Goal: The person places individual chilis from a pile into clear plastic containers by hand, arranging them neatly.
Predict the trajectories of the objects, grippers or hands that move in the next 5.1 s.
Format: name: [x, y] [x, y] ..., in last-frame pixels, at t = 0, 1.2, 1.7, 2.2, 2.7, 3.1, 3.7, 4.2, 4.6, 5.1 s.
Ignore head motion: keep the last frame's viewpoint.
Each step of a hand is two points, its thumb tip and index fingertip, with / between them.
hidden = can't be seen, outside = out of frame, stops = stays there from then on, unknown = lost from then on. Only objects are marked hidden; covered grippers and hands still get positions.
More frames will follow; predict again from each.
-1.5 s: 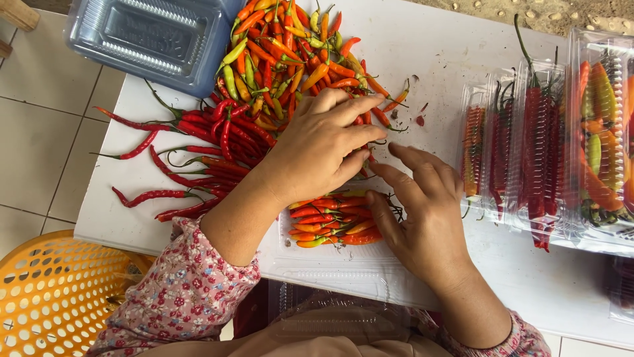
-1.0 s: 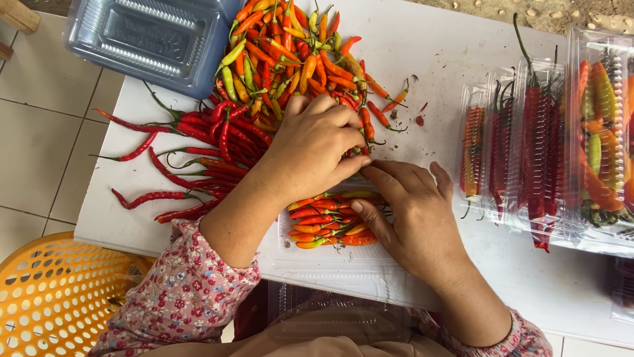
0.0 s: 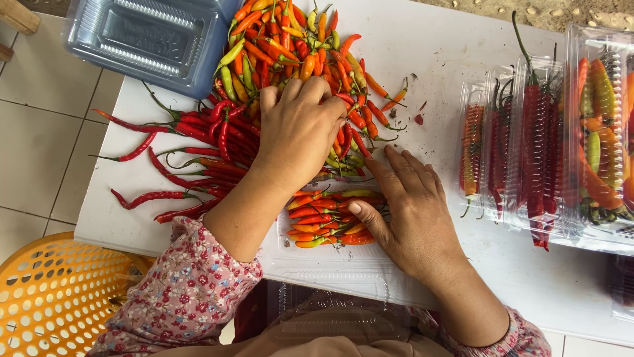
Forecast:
small orange chili: hidden hidden hidden [379, 191] [381, 187] [345, 201] [345, 197] [345, 197] [345, 197] hidden
slender orange chili: hidden hidden hidden hidden hidden hidden hidden hidden [363, 163] [357, 197]
left hand: [340, 122]/[339, 115] [351, 122]/[350, 108] [395, 178]/[400, 166] [394, 220]/[397, 170] [380, 204]/[385, 182] [368, 185]/[361, 176] [348, 123]/[357, 114] [349, 137]/[363, 116] [364, 178]/[380, 158] [351, 209]/[355, 194]
right hand: [351, 206]/[370, 160] [352, 206]/[365, 161] [368, 189]/[386, 174] [378, 191]/[387, 183] [393, 188]/[397, 181] [356, 201]/[361, 203] [383, 178]/[377, 166] [386, 163]/[378, 151] [372, 176]/[391, 153] [359, 201]/[365, 187]

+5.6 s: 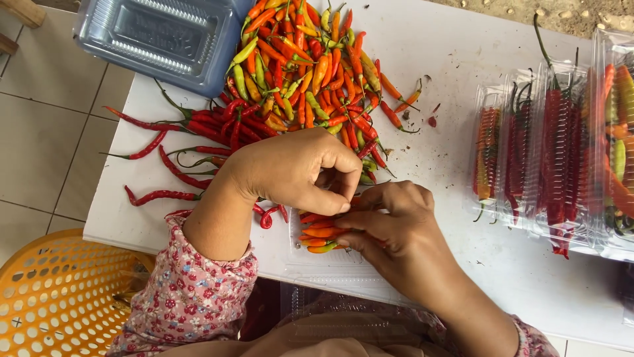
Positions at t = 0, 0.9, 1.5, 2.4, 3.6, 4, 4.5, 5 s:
left hand: [342, 204]/[340, 208] [334, 129]/[329, 117] [330, 133]/[325, 121] [388, 144]/[384, 141] [322, 210]/[327, 209] [324, 209]/[327, 209] [351, 119]/[366, 106] [374, 149]/[381, 134]
right hand: [339, 240]/[334, 221] [367, 150]/[366, 138] [377, 149]/[376, 139] [378, 165]/[382, 139] [347, 214]/[340, 203] [345, 212]/[340, 204] [409, 166]/[403, 150] [390, 173]/[391, 155]

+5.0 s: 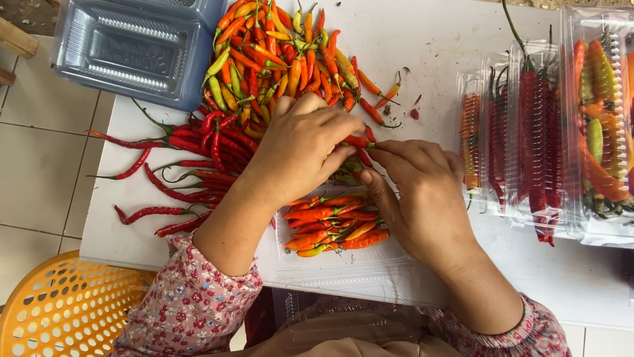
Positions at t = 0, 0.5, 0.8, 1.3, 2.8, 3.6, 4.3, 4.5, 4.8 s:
orange-red chili with long green stem: [357, 142] [362, 184] [373, 208] [384, 222] [365, 214] hidden hidden hidden hidden
left hand: [352, 148]/[356, 132] [381, 204]/[358, 179] [367, 248]/[367, 193] [360, 225]/[360, 216] [350, 216]/[351, 203] [356, 190]/[352, 185] [359, 200]/[353, 195] [355, 200]/[351, 195] [338, 124]/[341, 123]
right hand: [366, 172]/[367, 153] [368, 200]/[382, 180] [367, 218]/[373, 200] [378, 242]/[386, 219] [371, 236]/[366, 227] [334, 238]/[328, 230] [342, 246]/[336, 249] [335, 248]/[330, 251] [387, 186]/[380, 178]

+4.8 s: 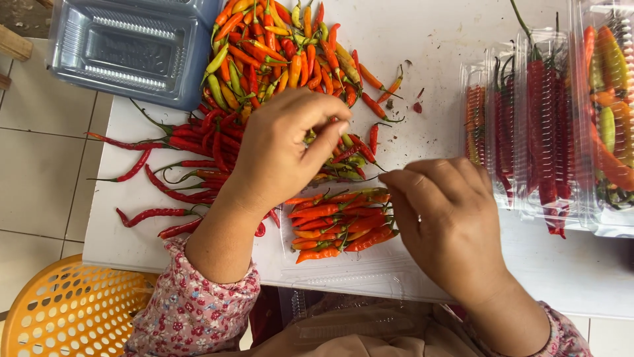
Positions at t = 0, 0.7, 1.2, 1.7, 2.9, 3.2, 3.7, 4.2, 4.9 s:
small red chili: [363, 149] [363, 149] [363, 149] [366, 142] [373, 212] [370, 212] [364, 215] hidden hidden
left hand: [343, 121]/[346, 120] [348, 157]/[338, 155] [336, 138]/[332, 133] [346, 153]/[355, 129] [363, 216]/[351, 209] [357, 218]/[346, 208] [371, 190]/[361, 197] [331, 148]/[340, 144] [375, 175]/[381, 149]
right hand: [393, 183]/[386, 175] [381, 161]/[401, 180] [380, 160]/[389, 163] [380, 157]/[387, 152] [400, 218]/[411, 216] [389, 223]/[389, 200] [373, 224]/[374, 201] [334, 181]/[361, 131] [385, 175]/[364, 155]

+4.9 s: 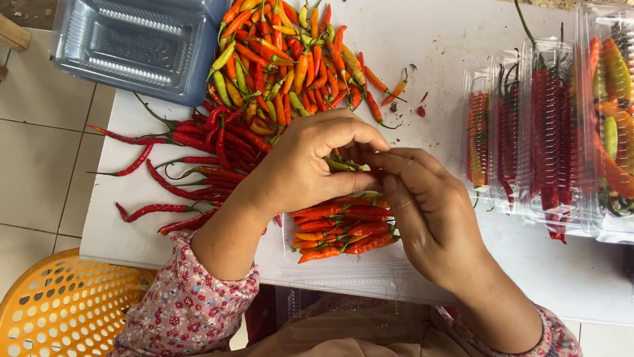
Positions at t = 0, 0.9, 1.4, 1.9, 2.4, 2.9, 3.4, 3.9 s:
left hand: [379, 176]/[385, 150] [374, 214]/[384, 178] [373, 208]/[383, 178] [374, 193]/[363, 194] [334, 107]/[343, 102] [342, 123]/[352, 115] [350, 197]/[349, 199] [344, 195]/[355, 193]
right hand: [389, 177]/[368, 155] [317, 245]/[303, 232] [317, 249]/[303, 235] [352, 242]/[338, 231] [385, 155]/[379, 140] [364, 149]/[374, 132] [344, 235]/[340, 227] [340, 247]/[328, 233]

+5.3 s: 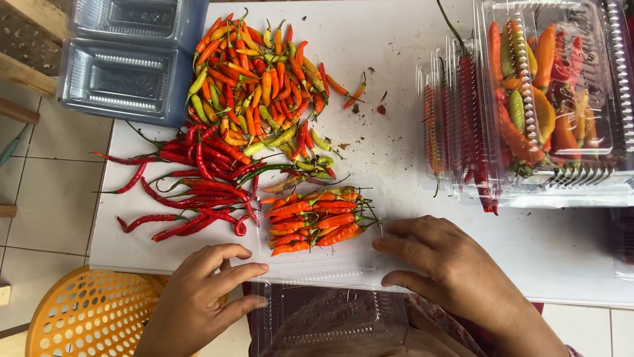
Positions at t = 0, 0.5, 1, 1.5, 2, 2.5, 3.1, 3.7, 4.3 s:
clear plastic clamshell container: [319, 228] [319, 225] [319, 222] [322, 223] [336, 251] [441, 259] [508, 249] [531, 239] [541, 240]
left hand: [265, 300]/[263, 269] [248, 261]/[251, 250] [247, 253]/[250, 260] [257, 253]/[243, 219] [268, 278]/[265, 242] [373, 287]/[384, 248] [450, 287]/[464, 234] [465, 283]/[477, 221] [460, 282]/[494, 227]
right hand: [385, 281]/[377, 242] [399, 261]/[383, 240] outside [416, 242]/[404, 221] [415, 268]/[409, 247] [526, 292]/[527, 254] [506, 294]/[556, 243] [507, 273]/[571, 216] [482, 273]/[503, 232]

